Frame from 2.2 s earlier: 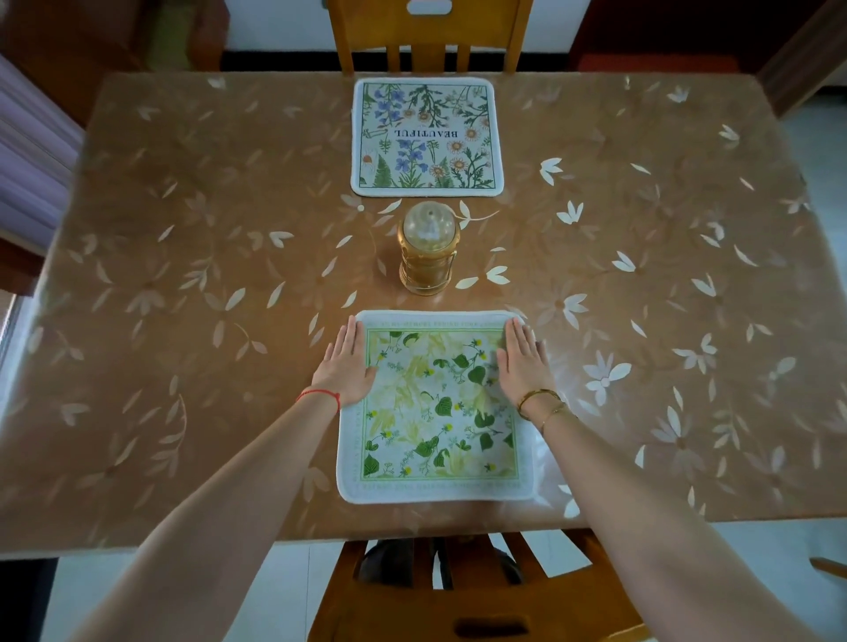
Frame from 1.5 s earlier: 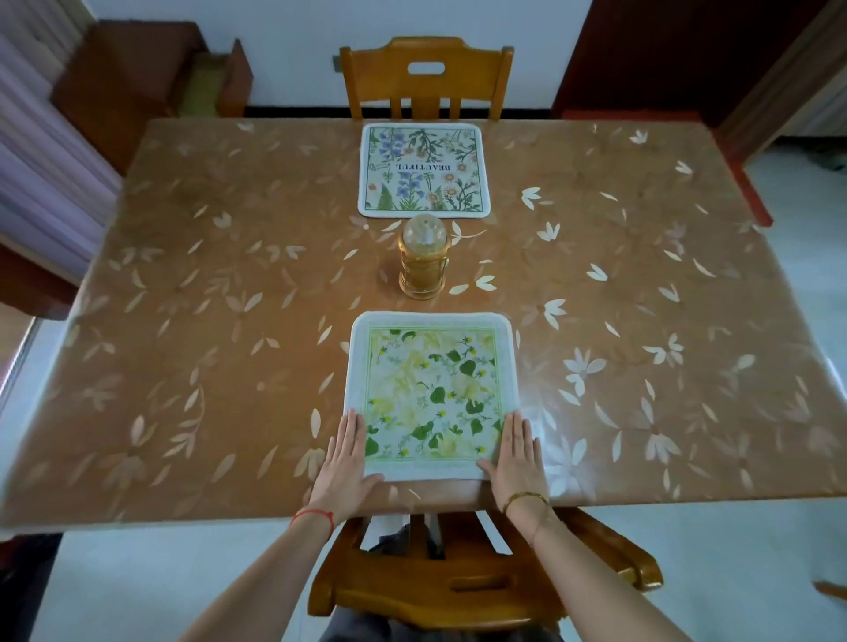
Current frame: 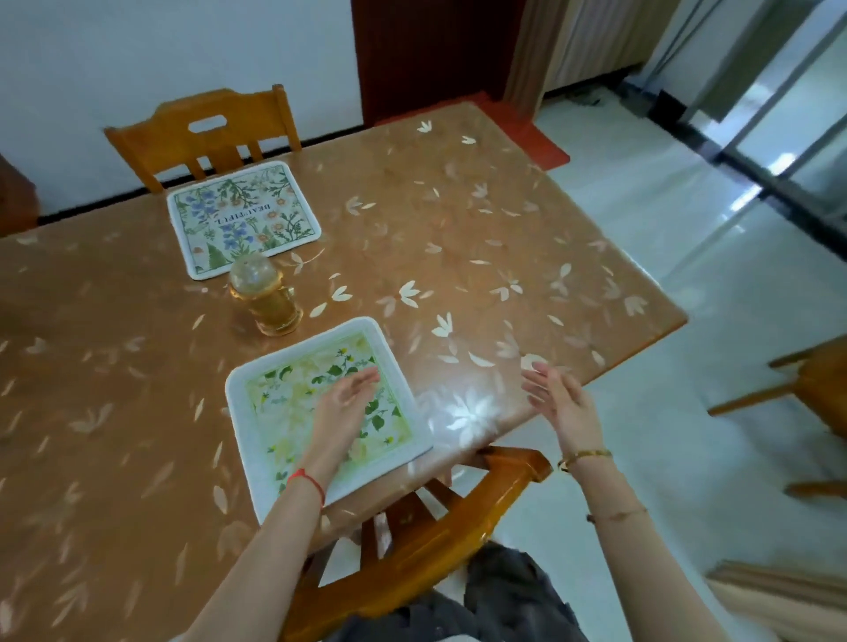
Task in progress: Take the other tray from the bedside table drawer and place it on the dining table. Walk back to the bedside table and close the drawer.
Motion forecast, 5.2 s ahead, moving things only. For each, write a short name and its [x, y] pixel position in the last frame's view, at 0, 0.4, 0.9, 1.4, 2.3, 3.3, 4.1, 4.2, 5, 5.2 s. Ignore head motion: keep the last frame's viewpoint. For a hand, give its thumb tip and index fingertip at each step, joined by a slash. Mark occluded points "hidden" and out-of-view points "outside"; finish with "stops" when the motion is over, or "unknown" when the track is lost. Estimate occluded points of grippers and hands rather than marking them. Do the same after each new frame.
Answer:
left hand: [378, 383]/[381, 369] [565, 369]/[569, 354] [798, 349]/[794, 338] outside [783, 94]/[786, 88] outside outside outside outside outside
right hand: [549, 373]/[530, 371] [741, 414]/[712, 401] outside outside outside outside outside outside outside outside

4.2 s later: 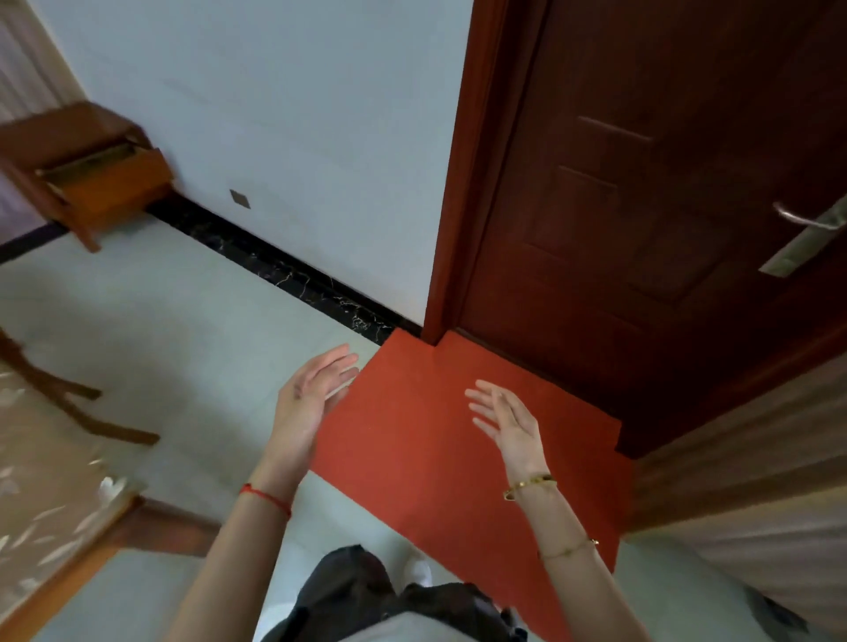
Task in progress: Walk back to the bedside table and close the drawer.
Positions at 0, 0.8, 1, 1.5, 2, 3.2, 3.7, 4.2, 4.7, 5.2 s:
left hand: [346, 364]/[355, 349] [290, 237]/[293, 230] [272, 205]/[274, 198] [228, 161]/[227, 154] [187, 112]/[185, 105] [30, 51]/[31, 52] [14, 38]/[16, 39] [47, 99]/[49, 107] [88, 167]/[73, 171] unknown
right hand: [494, 392]/[474, 385] [406, 232]/[391, 236] [378, 201]/[365, 206] [316, 149]/[307, 158] [264, 100]/[256, 107] [113, 50]/[108, 59] [90, 41]/[89, 52] [108, 90]/[108, 98] [134, 144]/[135, 150] unknown

